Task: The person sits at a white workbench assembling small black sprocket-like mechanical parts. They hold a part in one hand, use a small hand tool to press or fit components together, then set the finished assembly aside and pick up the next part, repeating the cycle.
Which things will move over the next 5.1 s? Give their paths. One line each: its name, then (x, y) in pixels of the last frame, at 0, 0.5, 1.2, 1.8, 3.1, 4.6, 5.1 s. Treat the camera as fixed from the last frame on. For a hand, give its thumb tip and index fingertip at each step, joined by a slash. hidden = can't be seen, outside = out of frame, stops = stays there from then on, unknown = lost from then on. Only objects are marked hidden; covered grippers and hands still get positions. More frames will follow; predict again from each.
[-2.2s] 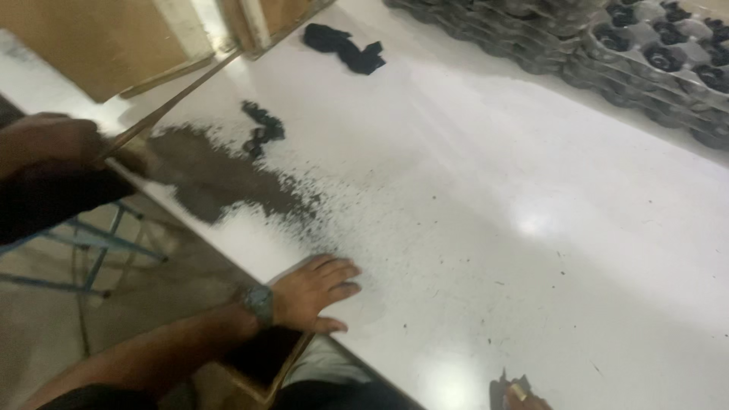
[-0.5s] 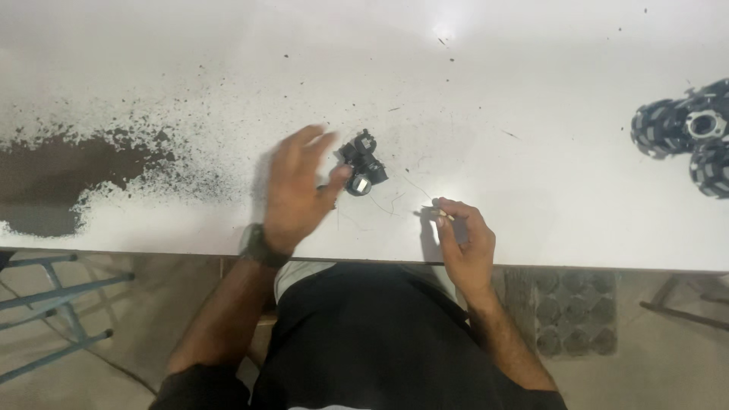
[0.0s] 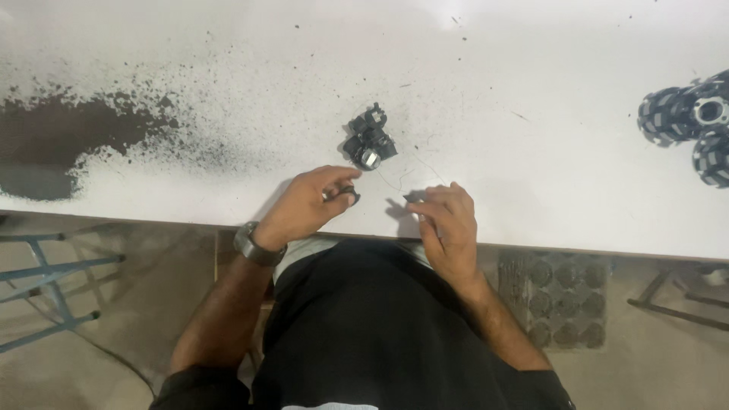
small hand cutter tool: (413, 198) (393, 196) (398, 206) (391, 242) (391, 254) (386, 206) (386, 207)
small black spool part: (347, 194) (380, 215) (383, 210) (375, 210) (374, 209) (374, 213) (374, 219)
left hand: (354, 199)/(360, 173) (362, 227)/(381, 200) (366, 224)/(371, 210) (368, 227)/(367, 217) (368, 226)/(365, 224) (356, 229)/(354, 226) (357, 224)/(354, 221)
right hand: (421, 217)/(412, 204) (380, 228)/(390, 205) (381, 229)/(396, 216) (386, 244)/(395, 232) (382, 248)/(387, 245) (369, 237)/(377, 215) (373, 240)/(380, 220)

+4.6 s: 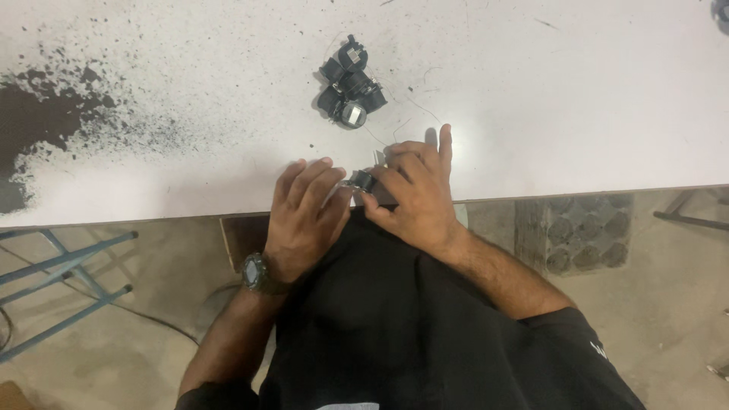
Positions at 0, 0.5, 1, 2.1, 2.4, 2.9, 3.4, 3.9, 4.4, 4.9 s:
small hand cutter tool: (382, 161) (381, 162) (393, 208) (428, 160) (378, 150) (386, 155) (406, 181) (393, 207) (391, 208) (396, 213)
small black spool part: (362, 180) (363, 186) (373, 184) (481, 111) stops
small black spool part: hidden hidden hidden (350, 147) (343, 182) (364, 179) (367, 181) (368, 180) stops
left hand: (349, 194)/(344, 192) (348, 188)/(344, 185) (365, 194)/(357, 189) (349, 164)/(348, 135) (332, 187)/(344, 170) (359, 201)/(363, 185) (360, 198)/(354, 192) (358, 197)/(353, 191) (364, 197)/(362, 188) (357, 190)/(353, 186)
right hand: (366, 198)/(372, 173) (370, 201)/(375, 178) (388, 209)/(393, 199) (435, 177)/(426, 168) (374, 198)/(367, 164) (375, 194)/(382, 170) (397, 199)/(394, 192) (384, 204)/(384, 197) (382, 203)/(383, 196) (385, 202)/(387, 202)

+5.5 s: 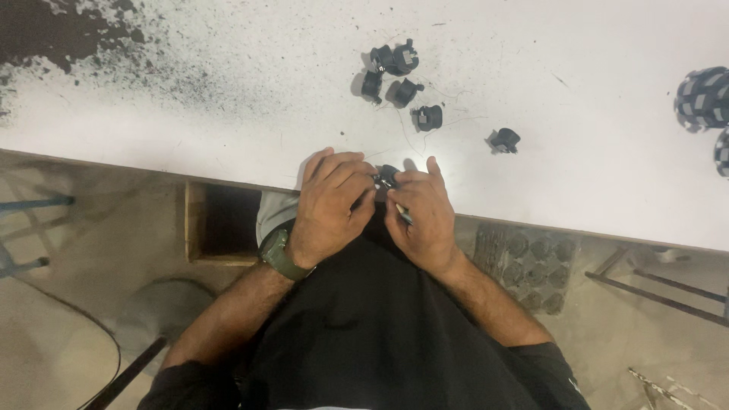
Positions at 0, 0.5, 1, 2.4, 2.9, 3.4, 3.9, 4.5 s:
small hand cutter tool: (402, 211) (405, 159) (406, 166) (413, 222) (413, 221) (437, 213) (440, 183) (412, 170)
small black spool part: (386, 177) (383, 177) (389, 184) (400, 189) (400, 190) (433, 177) (495, 150) (495, 150)
small black spool part: (428, 117) (428, 117) (428, 117) (428, 117) (428, 117) (428, 117) (399, 161) (404, 193)
left hand: (371, 193)/(372, 185) (366, 186)/(367, 168) (364, 194)/(367, 186) (384, 198)/(377, 194) (383, 200)/(378, 196) (414, 196)/(411, 187) (402, 175)/(397, 152) (377, 212)/(401, 175)
right hand: (391, 199)/(392, 195) (384, 191)/(395, 167) (384, 200)/(396, 179) (402, 214)/(406, 205) (403, 212)/(407, 204) (431, 201)/(435, 190) (440, 207)/(433, 194) (391, 205)/(405, 175)

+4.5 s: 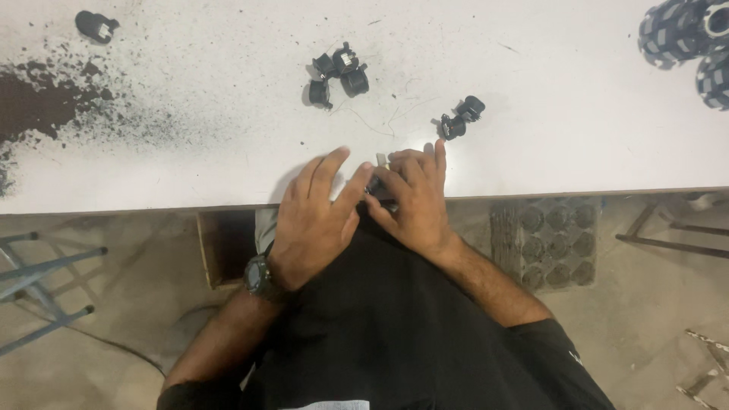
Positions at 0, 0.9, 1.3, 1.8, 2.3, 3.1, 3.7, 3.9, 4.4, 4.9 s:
small hand cutter tool: (383, 163) (389, 213) (388, 212) (387, 213) (391, 210) (388, 163) (382, 165) (383, 166) (392, 212) (414, 181)
small black spool part: (375, 186) (368, 183) (369, 181) (370, 181) (371, 179) (371, 180) (364, 186) (366, 185) (373, 183) (397, 151)
left hand: (351, 209)/(364, 169) (356, 196)/(356, 185) (358, 199)/(359, 190) (359, 193)/(356, 185) (362, 195)/(357, 183) (353, 191)/(351, 179) (350, 191)/(348, 184) (345, 193)/(345, 189) (364, 197)/(356, 191) (364, 170)/(357, 170)
right hand: (370, 200)/(376, 169) (381, 208)/(384, 198) (378, 206)/(378, 196) (378, 206)/(378, 199) (381, 202)/(382, 194) (372, 196)/(380, 172) (372, 203)/(375, 180) (370, 201)/(376, 179) (383, 210)/(384, 200) (406, 172)/(404, 165)

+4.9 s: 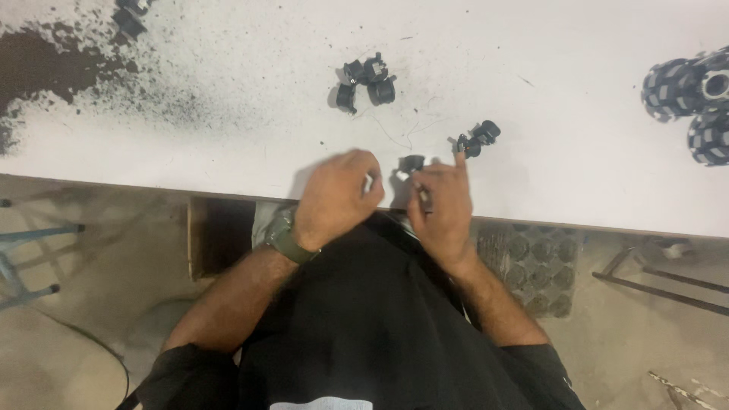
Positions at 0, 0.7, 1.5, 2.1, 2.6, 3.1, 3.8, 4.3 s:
small hand cutter tool: (423, 196) (388, 164) (401, 168) (393, 217) (389, 215) (392, 214) (391, 216) (401, 209)
small black spool part: (411, 165) (472, 112) stops
small black spool part: (346, 97) (375, 186) stops
left hand: (375, 178)/(369, 178) (365, 196)/(378, 169) (359, 204)/(358, 186) (361, 200)/(361, 191) (365, 200)/(367, 194) (359, 195)/(360, 189) (360, 193)/(364, 186) (357, 191)/(358, 178)
right hand: (416, 186)/(416, 179) (374, 202)/(380, 173) (378, 204)/(393, 181) (383, 208)/(387, 197) (379, 210)/(384, 196) (382, 206)/(385, 199) (382, 202)/(379, 198) (394, 196)/(387, 188)

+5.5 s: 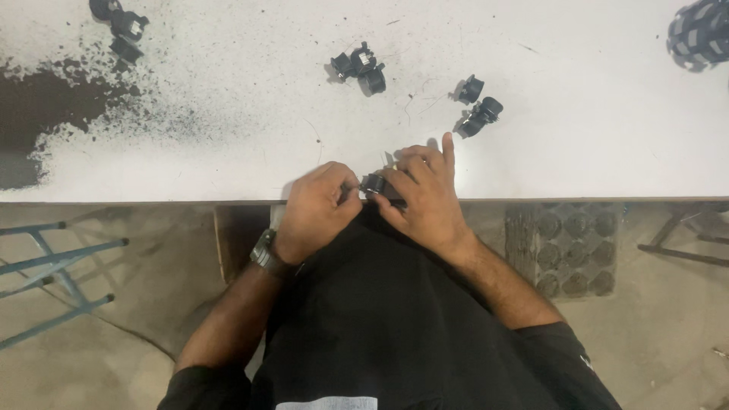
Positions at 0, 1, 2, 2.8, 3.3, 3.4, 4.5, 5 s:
small hand cutter tool: (390, 161) (438, 184) (395, 165) (405, 206) (394, 207) (394, 207) (393, 215) (388, 210)
small black spool part: (372, 184) (421, 150) (456, 117) stops
small black spool part: (372, 81) (372, 81) (375, 182) (372, 181) stops
left hand: (354, 191)/(351, 187) (381, 153)/(366, 153) (348, 202)/(362, 177) (370, 196)/(364, 187) (367, 199)/(365, 187) (366, 199)/(366, 185) (362, 194)/(362, 187) (362, 194)/(362, 190)
right hand: (379, 199)/(382, 174) (427, 172)/(430, 162) (380, 197)/(390, 178) (399, 201)/(394, 191) (386, 206)/(385, 193) (387, 205)/(386, 192) (384, 207)/(386, 203) (381, 200)/(378, 197)

